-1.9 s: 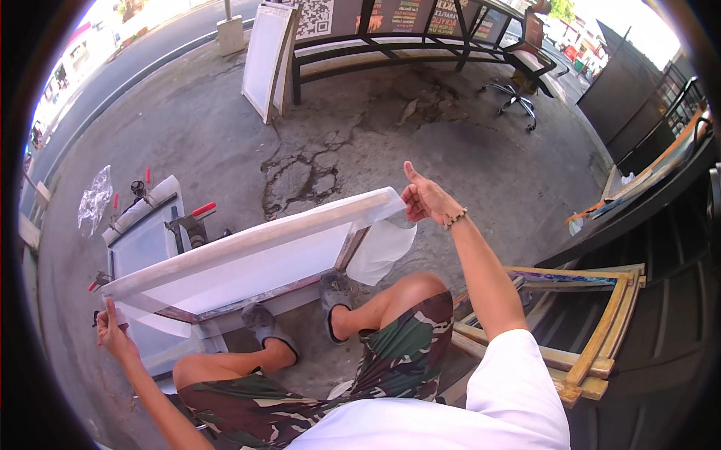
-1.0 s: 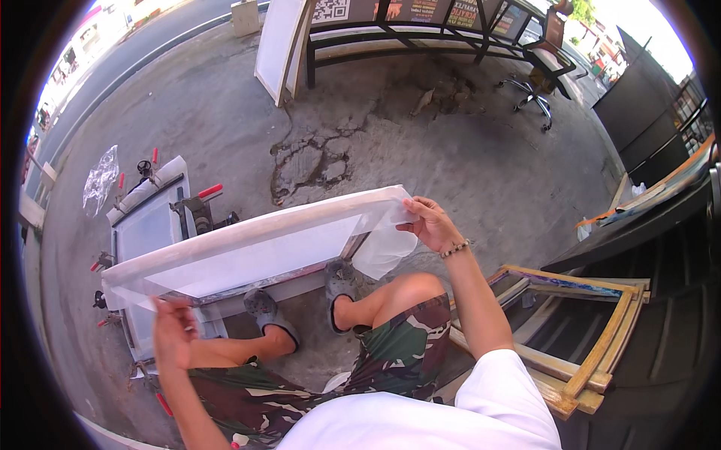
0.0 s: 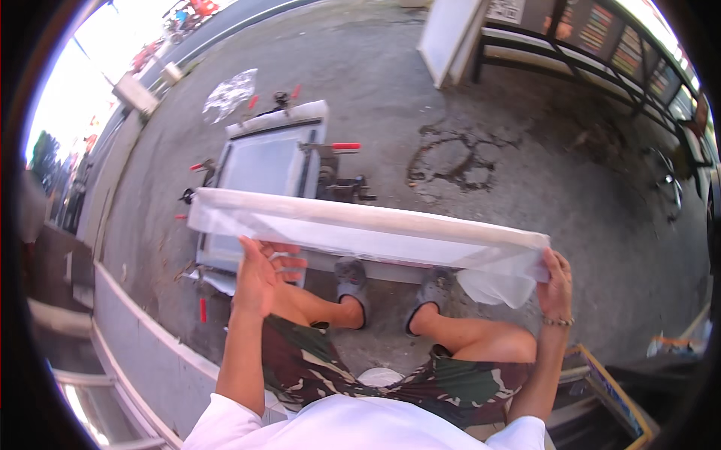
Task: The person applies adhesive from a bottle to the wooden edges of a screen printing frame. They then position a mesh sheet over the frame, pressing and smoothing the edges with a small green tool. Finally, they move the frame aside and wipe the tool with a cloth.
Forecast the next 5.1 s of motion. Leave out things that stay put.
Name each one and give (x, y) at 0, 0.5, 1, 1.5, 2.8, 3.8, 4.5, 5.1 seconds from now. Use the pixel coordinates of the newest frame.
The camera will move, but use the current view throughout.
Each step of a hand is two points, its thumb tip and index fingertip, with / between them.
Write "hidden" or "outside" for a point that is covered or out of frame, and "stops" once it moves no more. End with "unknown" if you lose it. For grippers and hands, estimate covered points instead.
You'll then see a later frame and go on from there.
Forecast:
wooden screen frame with white mesh: (370, 238) (331, 241) (323, 231) (323, 240) (383, 253) (331, 240) (381, 241) (398, 247)
left hand: (244, 236)/(282, 244) (197, 193)/(209, 217) (201, 200)/(206, 208) (199, 212)/(203, 220) (177, 221)/(183, 213) (204, 219)/(209, 223) (464, 304)/(454, 279) (507, 262)/(506, 260)
right hand: (550, 251)/(543, 256) (565, 249)/(558, 248) (568, 248)/(558, 245) (570, 266)/(561, 258) (547, 263)/(541, 269) (557, 263)/(554, 261) (538, 252)/(527, 259) (533, 257)/(523, 263)

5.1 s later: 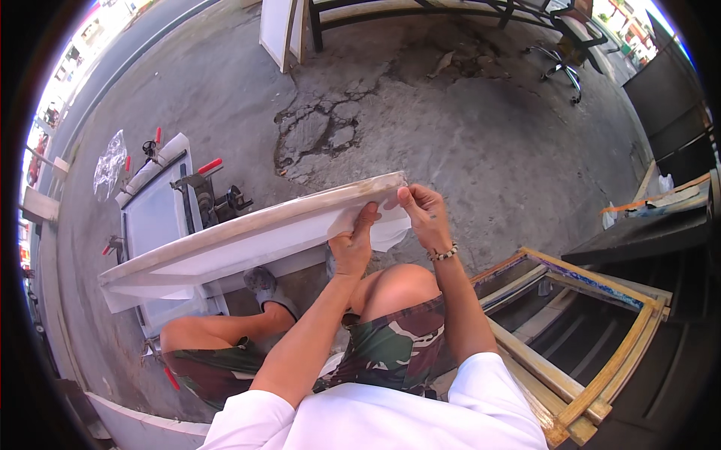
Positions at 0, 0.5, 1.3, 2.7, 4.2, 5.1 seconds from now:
left hand: (373, 208)/(374, 206) (369, 205)/(371, 204) (362, 203)/(365, 209) (370, 209)/(371, 211) (374, 201)/(377, 200) (353, 211)/(358, 212)
right hand: (399, 191)/(395, 201) (388, 192)/(391, 197) (377, 193)/(378, 190) (405, 189)/(400, 197) (387, 190)/(394, 194) (363, 201)/(365, 199)

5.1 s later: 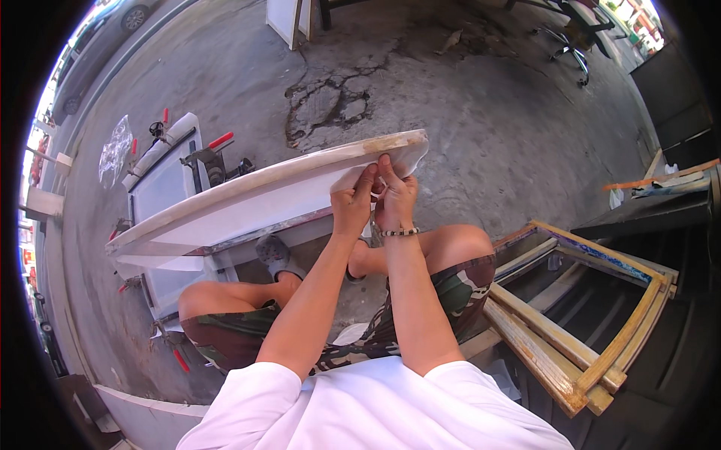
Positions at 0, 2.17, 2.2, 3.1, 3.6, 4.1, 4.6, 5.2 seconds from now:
wooden screen frame with white mesh: (265, 209) (252, 204) (253, 202) (298, 185) (295, 183) (301, 184) (280, 183) (275, 192)
small green scraper: hidden (169, 365) (156, 365) (411, 120) (408, 118) (415, 128) (373, 108) (304, 160)
left hand: (373, 168)/(377, 170) (171, 361)/(173, 363) (157, 361)/(157, 361) (399, 123)/(415, 115) (390, 120)/(406, 119) (399, 123)/(417, 122) (359, 112)/(379, 101) (293, 145)/(318, 144)
right hand: (382, 159)/(383, 158) (380, 157)/(385, 145) (382, 158)/(385, 147) (423, 142)/(410, 139) (428, 144)/(412, 138) (429, 146)/(412, 137) (386, 158)/(369, 151) (363, 160)/(360, 154)

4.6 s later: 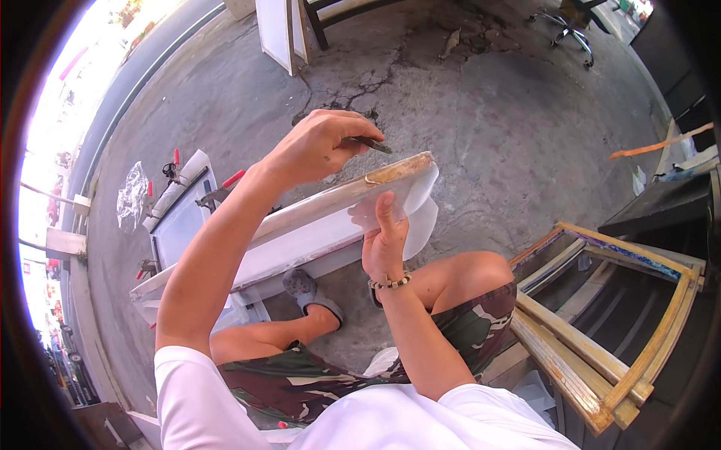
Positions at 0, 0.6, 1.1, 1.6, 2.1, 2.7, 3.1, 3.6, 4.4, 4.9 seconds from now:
wooden screen frame with white mesh: (291, 234) (287, 242) (282, 245) (275, 251) (273, 251) (271, 253) (263, 258) (261, 261) (301, 240) (309, 234)
small green scraper: (375, 144) (310, 211) (281, 207) (345, 177) (299, 197) (266, 196) (305, 200) (257, 221) (420, 150) (423, 153)
left hand: (361, 151)/(380, 136) (297, 196)/(322, 193) (257, 208)/(281, 198) (322, 181)/(344, 169) (281, 200)/(304, 191) (243, 202)/(264, 187) (281, 196)/(309, 190) (240, 221)/(259, 214) (397, 149)/(418, 143) (401, 148)/(426, 145)
right hand: (397, 195)/(378, 187) (373, 200)/(369, 193) (369, 209)/(361, 202) (318, 222)/(312, 212) (320, 226)/(316, 211) (303, 240)/(302, 227) (279, 239)/(281, 222) (281, 242)/(279, 230) (438, 181)/(415, 169) (435, 175)/(418, 162)

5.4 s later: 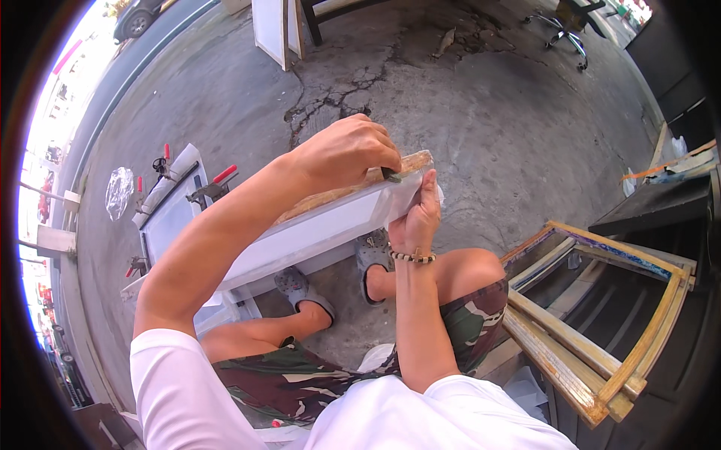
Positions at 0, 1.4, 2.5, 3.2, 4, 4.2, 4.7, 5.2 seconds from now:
wooden screen frame with white mesh: (295, 234) (262, 247) (242, 260) (253, 259) (252, 257) (254, 257) (251, 260) (240, 264)
small green scraper: (390, 173) (357, 182) (244, 234) (228, 231) (267, 209) (217, 227) (201, 260) (223, 228)
left hand: (367, 165)/(394, 168) (337, 179)/(360, 173) (226, 231)/(243, 225) (210, 223)/(230, 221) (256, 215)/(271, 206) (215, 231)/(230, 222) (187, 263)/(205, 262) (207, 236)/(221, 222)
right hand: (435, 174)/(417, 163) (281, 229)/(275, 229) (243, 255)/(241, 247) (247, 262)/(243, 254) (249, 265)/(246, 256) (249, 266)/(245, 254) (254, 262)/(251, 252) (211, 268)/(214, 263)

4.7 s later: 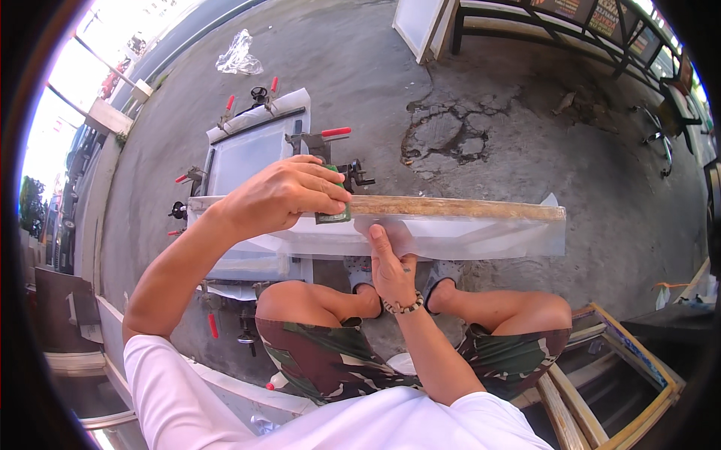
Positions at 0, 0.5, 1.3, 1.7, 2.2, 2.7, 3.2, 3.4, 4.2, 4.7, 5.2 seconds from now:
wooden screen frame with white mesh: (372, 228) (366, 229) (354, 231) (352, 226) (338, 229) (342, 229) (316, 226) (315, 222) (330, 220) (322, 222) (311, 224)
small green scraper: (333, 207) (383, 187) (357, 206) (247, 179) (324, 208) (316, 208) (222, 170) (251, 180) (246, 173) (271, 201) (245, 202)
left hand: (311, 202)/(339, 210) (356, 186)/(385, 181) (328, 195)/(350, 192) (231, 186)/(250, 175) (302, 205)/(323, 201) (286, 196)/(306, 194) (205, 174)/(221, 159) (230, 184)/(251, 172) (224, 181)/(243, 168) (250, 198)/(270, 192) (225, 195)/(241, 191)
right hand: (375, 232)/(375, 221) (333, 219)/(332, 214) (332, 224)/(328, 219) (307, 233)/(306, 231) (291, 220)/(286, 211) (291, 221)/(284, 215) (242, 215)/(245, 218) (241, 216)/(242, 215) (237, 212)/(236, 225) (241, 217)/(240, 218) (238, 217)/(237, 217)

